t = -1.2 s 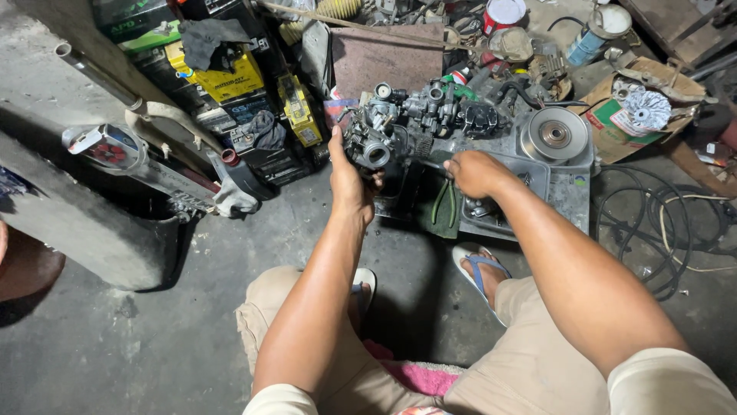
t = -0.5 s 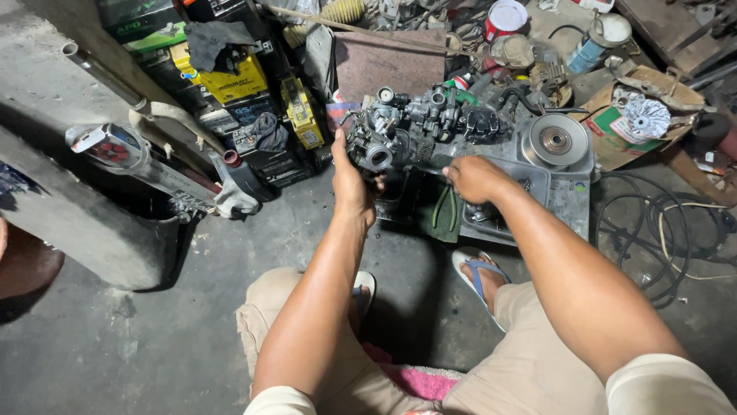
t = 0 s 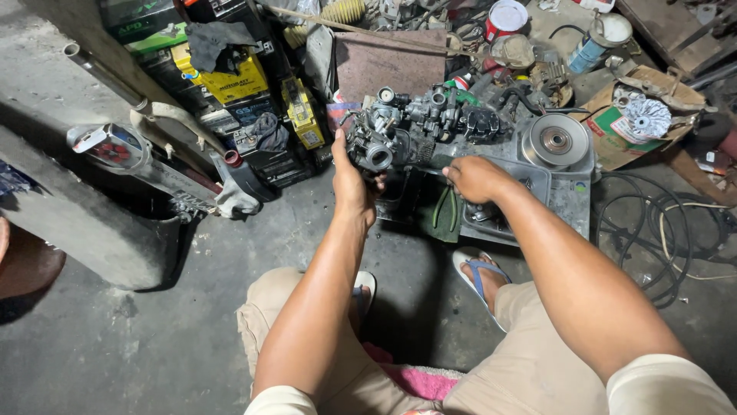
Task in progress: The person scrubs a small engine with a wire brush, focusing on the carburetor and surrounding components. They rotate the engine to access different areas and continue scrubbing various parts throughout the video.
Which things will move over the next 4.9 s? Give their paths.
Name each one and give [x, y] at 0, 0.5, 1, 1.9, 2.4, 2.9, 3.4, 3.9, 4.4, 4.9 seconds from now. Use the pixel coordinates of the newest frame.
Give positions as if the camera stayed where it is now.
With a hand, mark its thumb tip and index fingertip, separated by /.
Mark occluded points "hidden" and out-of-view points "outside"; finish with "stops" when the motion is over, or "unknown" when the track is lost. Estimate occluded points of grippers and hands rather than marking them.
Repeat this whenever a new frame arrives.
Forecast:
green-handled wire brush: [438, 172] [437, 171] [437, 172] [441, 154] [430, 123] [428, 126] [427, 128] [425, 131] [426, 123] [432, 124]
left hand: [335, 119]/[371, 142] [336, 121]/[370, 143] [337, 121]/[370, 141] [334, 122]/[365, 135] [340, 123]/[360, 135] [338, 119]/[353, 132] [339, 118]/[351, 132] [339, 121]/[351, 131] [344, 122]/[353, 131] [337, 134]/[367, 133]
right hand: [450, 172]/[455, 188] [449, 172]/[454, 188] [449, 173]/[457, 188] [461, 158]/[461, 161] [447, 127]/[466, 136] [446, 130]/[468, 138] [442, 133]/[462, 138] [443, 135]/[463, 139] [443, 129]/[468, 134] [448, 127]/[475, 130]

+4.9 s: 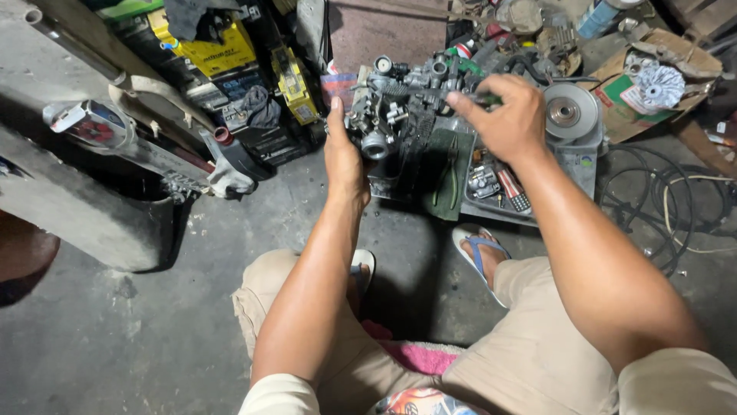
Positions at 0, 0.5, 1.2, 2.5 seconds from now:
left hand: [332, 106]/[365, 105] [348, 107]/[371, 111] [335, 105]/[364, 105] [340, 107]/[360, 111]

